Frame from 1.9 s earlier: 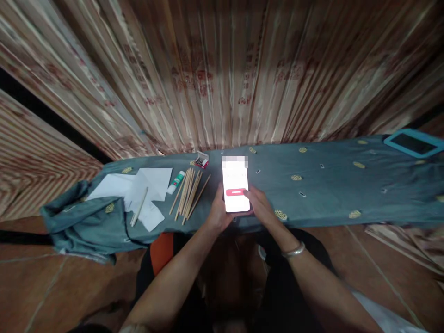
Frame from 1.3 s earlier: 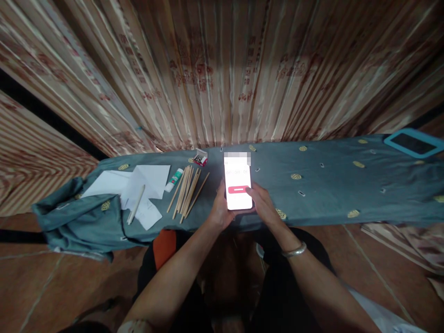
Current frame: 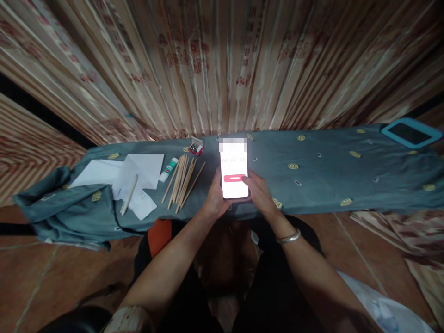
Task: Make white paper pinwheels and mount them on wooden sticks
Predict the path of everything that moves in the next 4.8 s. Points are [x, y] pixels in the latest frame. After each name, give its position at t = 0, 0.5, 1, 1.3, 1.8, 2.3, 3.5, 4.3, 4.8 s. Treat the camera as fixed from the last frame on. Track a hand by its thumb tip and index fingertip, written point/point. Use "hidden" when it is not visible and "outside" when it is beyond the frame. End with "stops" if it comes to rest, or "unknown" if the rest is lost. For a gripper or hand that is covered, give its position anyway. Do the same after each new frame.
black smartphone: [234, 170] [233, 170] [229, 164] [227, 158] [225, 156] [228, 157] [315, 150] [365, 164] [366, 165]
left hand: [219, 170]/[239, 168] [220, 170]/[238, 167] [216, 166]/[235, 163] [214, 161]/[233, 156] [213, 161]/[231, 157] [215, 163]/[232, 160] [227, 168]/[237, 170] [235, 172]/[240, 173] [234, 173]/[239, 174]
right hand: [242, 177]/[233, 172] [241, 177]/[234, 172] [235, 178]/[245, 157] [223, 185]/[247, 156] [222, 185]/[243, 159] [224, 186]/[243, 160] [301, 165]/[325, 153] [349, 174]/[383, 169] [352, 174]/[383, 172]

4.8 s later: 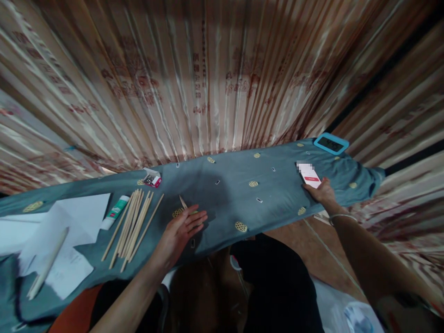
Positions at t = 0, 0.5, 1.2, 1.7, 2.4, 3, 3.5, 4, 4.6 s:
white pen: [49, 263] [49, 263] [49, 263] [49, 263] [28, 256] [79, 267] [81, 268] [81, 266] [74, 268]
left hand: [189, 209]/[198, 207] [187, 213]/[197, 210] [208, 289]/[220, 298] [145, 292]/[150, 289] [121, 302]/[124, 300] [123, 296]/[130, 294] [124, 297]/[133, 298] [125, 297]/[132, 295] [122, 297]/[130, 294]
right hand: [302, 185]/[323, 179] [301, 186]/[321, 177] [189, 228]/[185, 226] [99, 256]/[95, 259] [55, 256]/[58, 255] [66, 284]/[67, 283] [71, 285]/[69, 288] [73, 282]/[72, 285] [65, 282]/[68, 282]

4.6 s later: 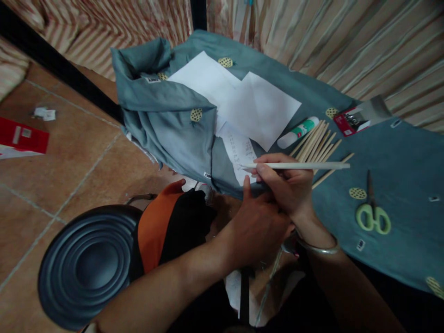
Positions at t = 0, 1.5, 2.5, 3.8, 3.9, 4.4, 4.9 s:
white pen: [297, 166] [285, 121] [270, 111] [282, 148] stops
white paper square: [264, 110] [264, 110] [264, 110] [265, 100] [262, 98] [266, 80] [417, 147]
green-handled scissors: [372, 208] [372, 208] [392, 211] [443, 222] [442, 224] [420, 205] outside
left hand: [296, 227]/[284, 221] [341, 195]/[352, 184] [257, 126]/[255, 107] [269, 131]/[267, 127] [266, 128]/[262, 126] [261, 100]/[252, 104] [380, 184]/[374, 188]
right hand: [258, 165]/[255, 166] [390, 192]/[375, 176] [387, 197]/[371, 185] [385, 193]/[369, 187] [378, 193]/[366, 190] [337, 171]/[327, 164] [425, 184]/[406, 173]

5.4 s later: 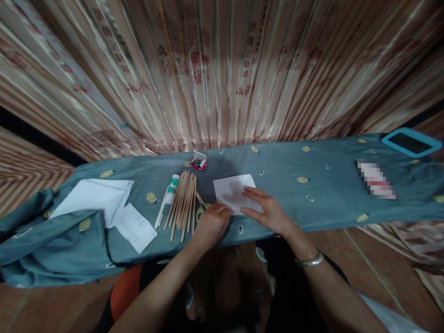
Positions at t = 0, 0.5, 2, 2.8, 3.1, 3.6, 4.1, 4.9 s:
white paper square: [234, 193] [237, 192] [236, 207] [232, 205] [232, 204] [232, 203] [236, 200] [237, 202]
left hand: [229, 214]/[232, 215] [219, 215]/[228, 206] [230, 228]/[232, 206] [237, 246]/[237, 220] [236, 245]/[237, 220] [237, 246]/[236, 220] [237, 244]/[235, 217] [233, 242]/[236, 219]
right hand: [243, 209]/[241, 195] [259, 205]/[250, 203] [252, 208]/[249, 213] [243, 194]/[240, 196] [244, 194]/[241, 195] [243, 194]/[240, 192] [238, 214]/[233, 214] [263, 205]/[261, 208]

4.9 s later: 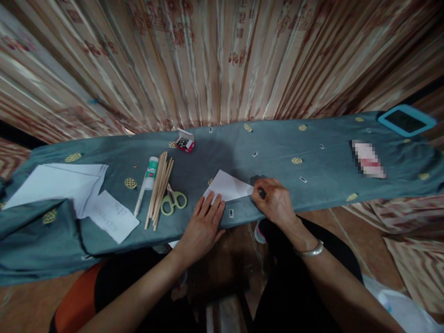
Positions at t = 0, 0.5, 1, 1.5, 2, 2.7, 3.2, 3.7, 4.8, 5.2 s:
left hand: [222, 227]/[225, 204] [221, 226]/[225, 204] [221, 225]/[225, 203] [220, 226]/[224, 203] [223, 225]/[224, 202] [206, 229]/[215, 207] [204, 235]/[210, 210] [206, 235]/[210, 210] [202, 236]/[209, 213] [203, 239]/[209, 213]
right hand: [254, 189]/[251, 192] [237, 194]/[235, 181] [251, 184]/[250, 170] [248, 177]/[246, 165] [228, 197]/[223, 189] [232, 195]/[225, 187] [260, 188]/[255, 179] [255, 183]/[253, 174] [229, 182]/[226, 177] [231, 178]/[226, 178]

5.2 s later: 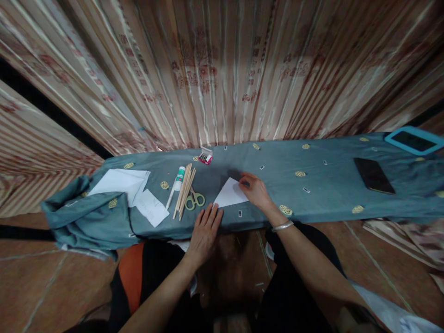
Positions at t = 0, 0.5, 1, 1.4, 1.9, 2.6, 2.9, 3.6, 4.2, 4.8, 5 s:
white paper square: [231, 193] [235, 191] [239, 194] [236, 194] [240, 198] stops
left hand: [216, 233]/[223, 210] [221, 211]/[216, 189] [224, 194]/[227, 186] [230, 200]/[210, 179] [220, 207]/[238, 201] [225, 207]/[224, 212] [232, 210]/[242, 199] [247, 225]/[246, 202] [247, 223]/[246, 201] [247, 225]/[246, 202] [247, 228]/[245, 203]
right hand: [241, 184]/[237, 184] [254, 192]/[249, 190] [261, 199]/[251, 194] [256, 204]/[248, 196] [249, 210]/[241, 207] [253, 201]/[259, 211] [253, 197]/[254, 201] [255, 194]/[254, 197] [254, 193]/[254, 196] [248, 198]/[250, 189] [248, 203]/[249, 192]

